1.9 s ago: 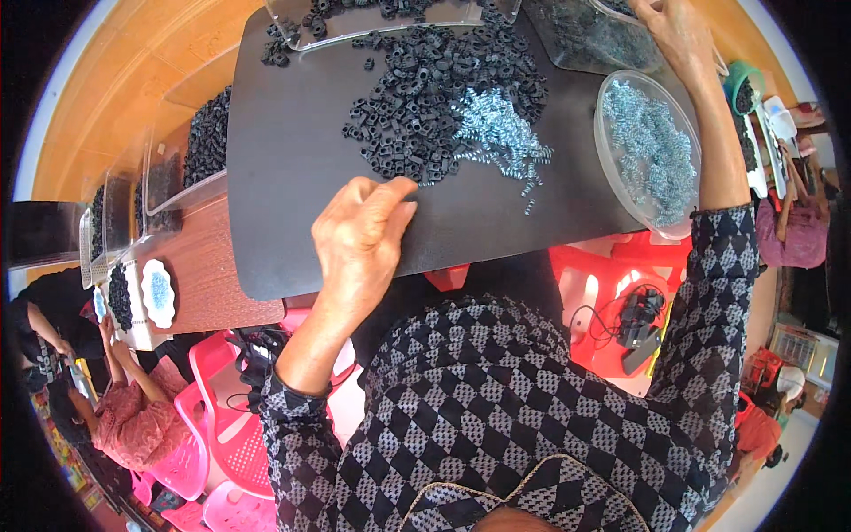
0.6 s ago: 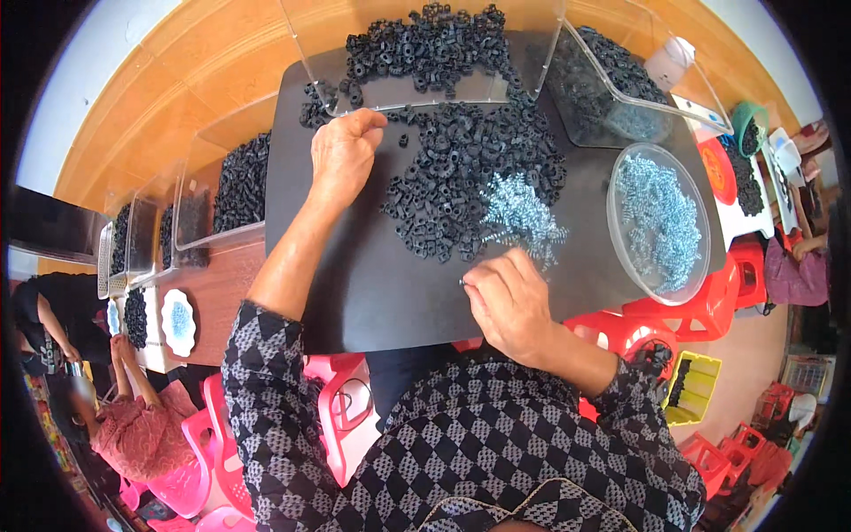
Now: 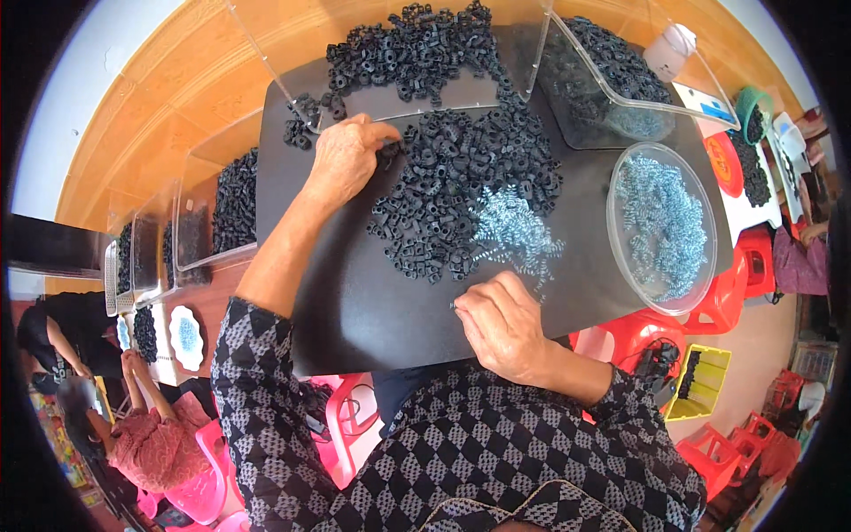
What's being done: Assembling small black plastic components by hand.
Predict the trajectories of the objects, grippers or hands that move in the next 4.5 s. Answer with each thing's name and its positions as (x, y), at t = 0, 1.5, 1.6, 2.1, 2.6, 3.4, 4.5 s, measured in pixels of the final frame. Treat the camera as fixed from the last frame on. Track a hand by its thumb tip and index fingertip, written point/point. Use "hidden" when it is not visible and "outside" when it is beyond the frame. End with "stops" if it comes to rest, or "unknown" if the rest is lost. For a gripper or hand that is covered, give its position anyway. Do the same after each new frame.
black plastic housing: (388, 150) (420, 315) (421, 319) (427, 324) (410, 333) (407, 317) (409, 320)
small metal spring: (453, 306) (436, 316) (436, 320) (424, 326) (414, 330) (409, 313) (414, 317)
left hand: (369, 143)/(391, 134) (423, 323)/(420, 308) (425, 327)/(421, 312) (427, 330)/(424, 315) (411, 339)/(404, 319) (411, 324)/(407, 306) (413, 330)/(401, 309)
right hand: (465, 310)/(464, 304) (452, 315)/(451, 309) (450, 320)/(449, 315) (453, 330)/(436, 319) (464, 332)/(452, 314) (456, 305)/(464, 300) (436, 327)/(431, 318)

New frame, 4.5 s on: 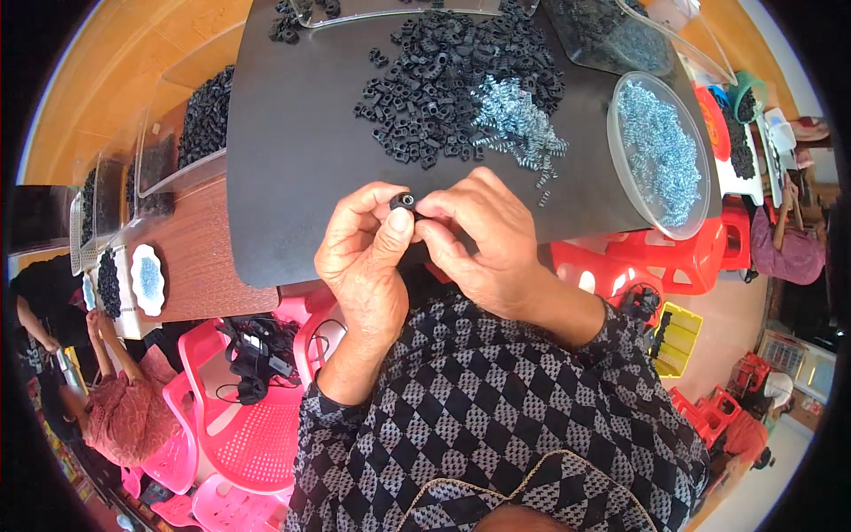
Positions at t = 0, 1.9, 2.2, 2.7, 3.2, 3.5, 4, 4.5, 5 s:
black plastic housing: (402, 202) (421, 226) (420, 225) (419, 230) (420, 235) (424, 241) (417, 236) (422, 224) (427, 232)
small metal spring: (407, 199) (426, 224) hidden hidden hidden hidden hidden hidden hidden
black plastic plunger: (420, 215) (439, 221) (435, 216) (434, 222) (434, 226) (436, 235) (429, 230) (430, 217) (430, 220)
left hand: (407, 214)/(393, 190) (422, 236)/(417, 215) (423, 231)/(421, 214) (425, 240)/(417, 219) (425, 242)/(418, 228) (431, 249)/(421, 234) (423, 242)/(413, 229) (429, 231)/(423, 216) (418, 238)/(418, 223)
right hand: (430, 217)/(428, 202) (450, 227)/(449, 222) (446, 225)/(452, 220) (448, 230)/(444, 219) (441, 236)/(446, 221) (449, 254)/(466, 244) (440, 254)/(455, 243) (427, 242)/(442, 218) (431, 245)/(450, 229)

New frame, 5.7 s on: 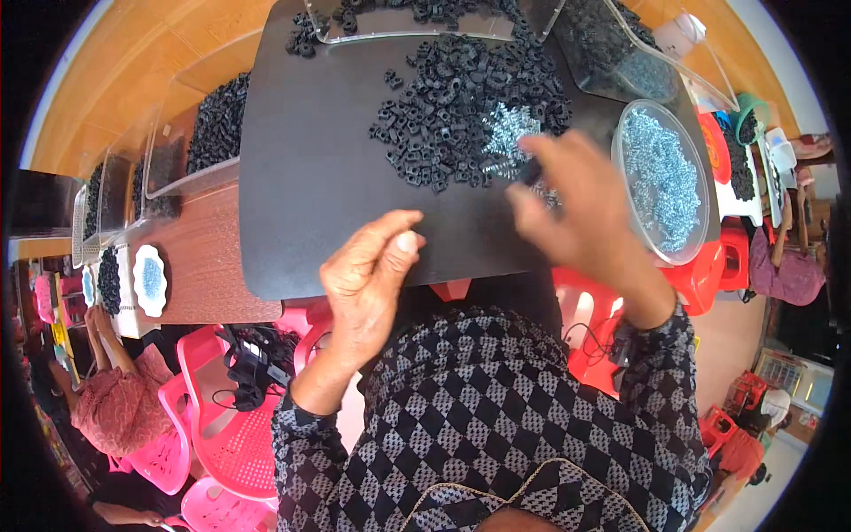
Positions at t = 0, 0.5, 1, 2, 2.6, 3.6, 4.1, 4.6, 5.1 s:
black plastic housing: (529, 172) (660, 13) hidden hidden hidden hidden hidden hidden hidden
black plastic plunger: (533, 164) (659, 5) hidden hidden hidden hidden hidden hidden hidden
black plastic housing: hidden hidden hidden hidden (438, 125) (440, 223) (432, 243) (426, 240) (424, 242)
left hand: (413, 236)/(413, 219) (342, 133)/(349, 106) (385, 78)/(394, 63) (448, 87)/(440, 72) (437, 120)/(426, 113) (444, 232)/(414, 182) (434, 253)/(425, 232) (423, 251)/(414, 228) (426, 252)/(416, 229)
right hand: (521, 193)/(529, 153) (659, 22)/(657, 4) (657, 83)/(659, 67) (592, 157)/(594, 136) (530, 182)/(531, 162) (449, 236)/(455, 222) (441, 253)/(443, 246) (514, 188)/(518, 174) (577, 200)/(580, 191)

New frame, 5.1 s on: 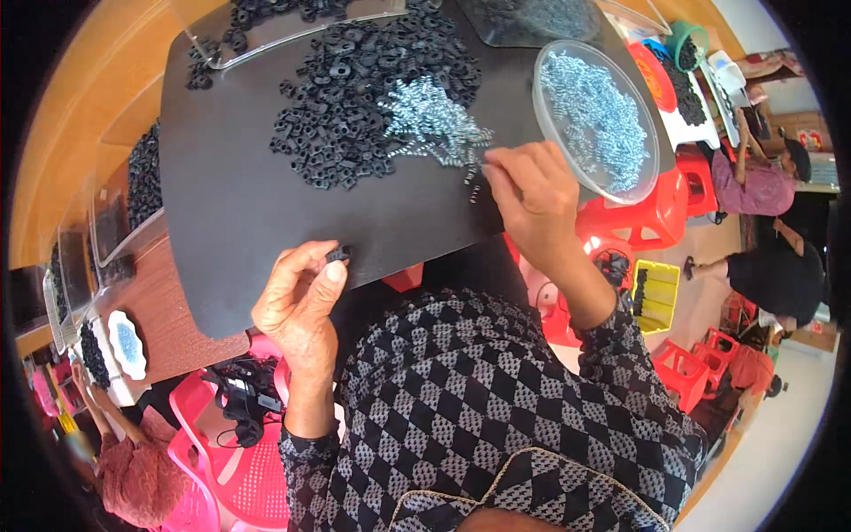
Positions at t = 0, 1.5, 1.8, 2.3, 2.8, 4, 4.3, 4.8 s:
black plastic housing: (338, 255) (364, 241) (364, 245) (366, 247) (353, 254) (346, 250) (352, 249) (355, 255)
small metal spring: (480, 164) (371, 237) (373, 240) (371, 241) hidden (350, 247) (355, 246) hidden
left hand: (342, 264)/(327, 243) (367, 252)/(356, 233) (369, 253)/(356, 235) (367, 256)/(353, 237) (356, 259)/(346, 238) (349, 258)/(338, 238) (355, 259)/(344, 239) (361, 263)/(350, 242)
right hand: (494, 168)/(495, 157) (397, 248)/(388, 230) (403, 256)/(394, 238) (390, 240)/(384, 231) (388, 248)/(369, 230) (406, 182)/(411, 169) (384, 235)/(376, 221) (369, 242)/(370, 231)

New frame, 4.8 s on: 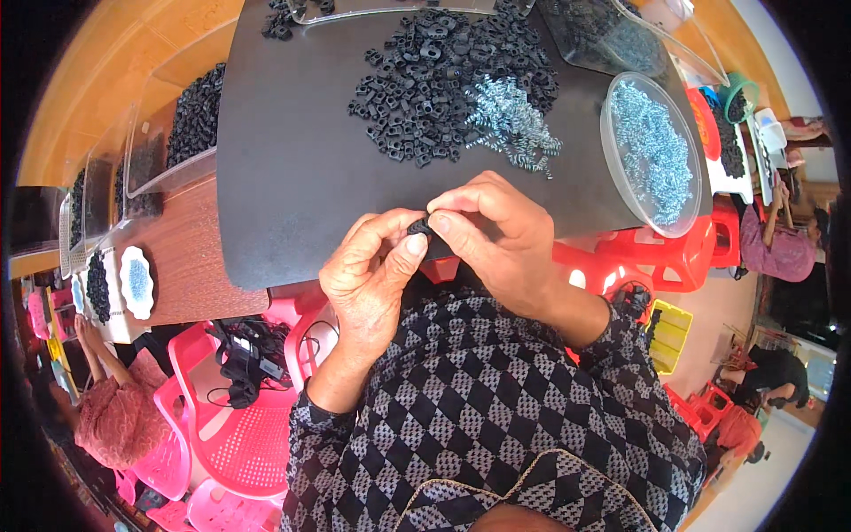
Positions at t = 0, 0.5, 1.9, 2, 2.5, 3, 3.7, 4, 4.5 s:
black plastic housing: (418, 230) (422, 238) (420, 251) (418, 252) (422, 246) (420, 243) (416, 233) stops
black plastic plunger: (427, 219) (436, 226) (432, 246) (432, 247) (434, 239) (433, 234) (429, 226) stops
left hand: (422, 239)/(414, 216) (429, 248)/(418, 226) (423, 256)/(415, 242) (424, 257)/(416, 243) (430, 253)/(419, 235) (424, 255)/(419, 232) (417, 242)/(409, 222) (421, 235)/(417, 224) (424, 237)/(414, 220)
right hand: (437, 219)/(441, 208) (447, 229)/(435, 208) (446, 263)/(459, 255) (446, 267)/(457, 258) (445, 261)/(460, 252) (441, 249)/(458, 246) (438, 251)/(454, 243) (431, 253)/(429, 212) (430, 250)/(444, 239)

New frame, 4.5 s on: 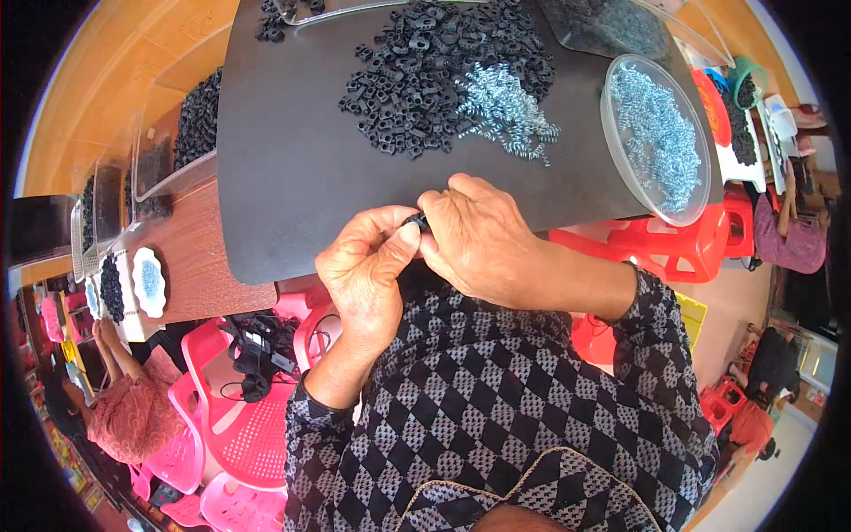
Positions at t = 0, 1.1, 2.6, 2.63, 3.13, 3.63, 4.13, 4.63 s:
left hand: (419, 229)/(409, 212) (420, 229)/(426, 217) (395, 156)/(402, 125) (397, 156)/(404, 124) (351, 107)/(354, 83) (394, 80)/(403, 56) (396, 89)/(402, 68) (393, 87)/(384, 72)
right hand: (427, 242)/(441, 230) (428, 237)/(433, 204) outside outside outside (581, 99)/(580, 81) (559, 117)/(558, 100) (514, 135)/(510, 119)

